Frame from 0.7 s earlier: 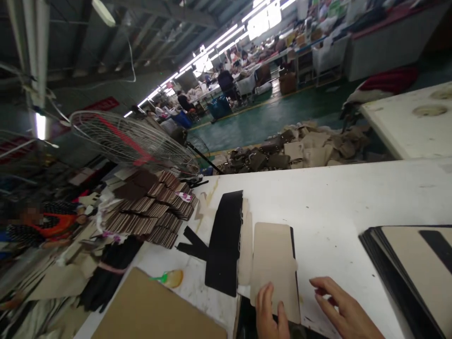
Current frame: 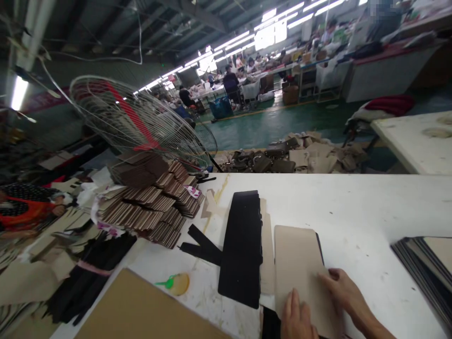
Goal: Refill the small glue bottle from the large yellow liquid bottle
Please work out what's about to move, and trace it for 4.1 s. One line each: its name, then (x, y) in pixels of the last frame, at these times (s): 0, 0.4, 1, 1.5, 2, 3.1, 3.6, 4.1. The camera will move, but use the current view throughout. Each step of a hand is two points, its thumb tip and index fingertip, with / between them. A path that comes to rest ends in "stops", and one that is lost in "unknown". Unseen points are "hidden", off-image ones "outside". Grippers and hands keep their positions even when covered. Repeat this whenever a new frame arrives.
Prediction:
stack of black panels: (244, 245) (244, 245) (244, 245) (244, 245) (242, 197) (265, 205) (181, 323) outside
beige rectangular panel: (304, 278) (312, 264) (247, 244) (247, 240) (246, 241) (256, 231) outside outside
right hand: (319, 272)/(322, 272) (323, 263)/(325, 272) (256, 234)/(258, 235) (256, 228)/(259, 230) (253, 226)/(257, 226) (266, 228)/(265, 218) unknown

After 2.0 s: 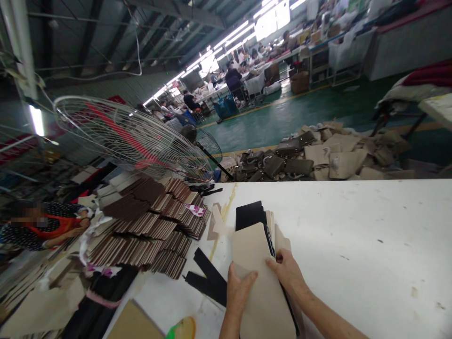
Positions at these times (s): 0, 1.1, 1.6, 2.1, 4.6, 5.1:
stack of black panels: (253, 217) (283, 239) outside outside outside outside
beige rectangular panel: (261, 281) (267, 292) outside hidden outside outside
left hand: (254, 271)/(239, 260) (267, 303)/(238, 268) unknown
right hand: (269, 260)/(274, 259) (288, 286)/(284, 254) unknown

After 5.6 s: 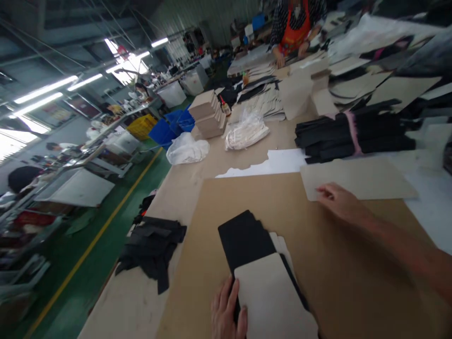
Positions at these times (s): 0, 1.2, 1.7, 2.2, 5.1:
beige rectangular panel: (272, 301) (351, 264) (358, 205) (362, 204) (362, 204)
right hand: (319, 198)/(316, 193) (364, 236)/(361, 242) (339, 185)/(342, 184) (340, 198)/(337, 191) outside

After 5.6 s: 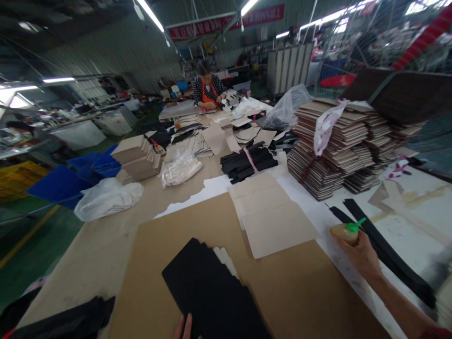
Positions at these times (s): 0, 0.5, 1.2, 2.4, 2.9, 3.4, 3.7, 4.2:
beige panel with black backing: hidden hidden outside (294, 282) (297, 263) (299, 260) (301, 257) (301, 257)
right hand: (334, 235)/(345, 230) (314, 287)/(311, 274) outside/(260, 334) (317, 274)/(316, 280) (287, 240)/(294, 238) (288, 237)/(292, 235) (290, 240)/(286, 236) outside

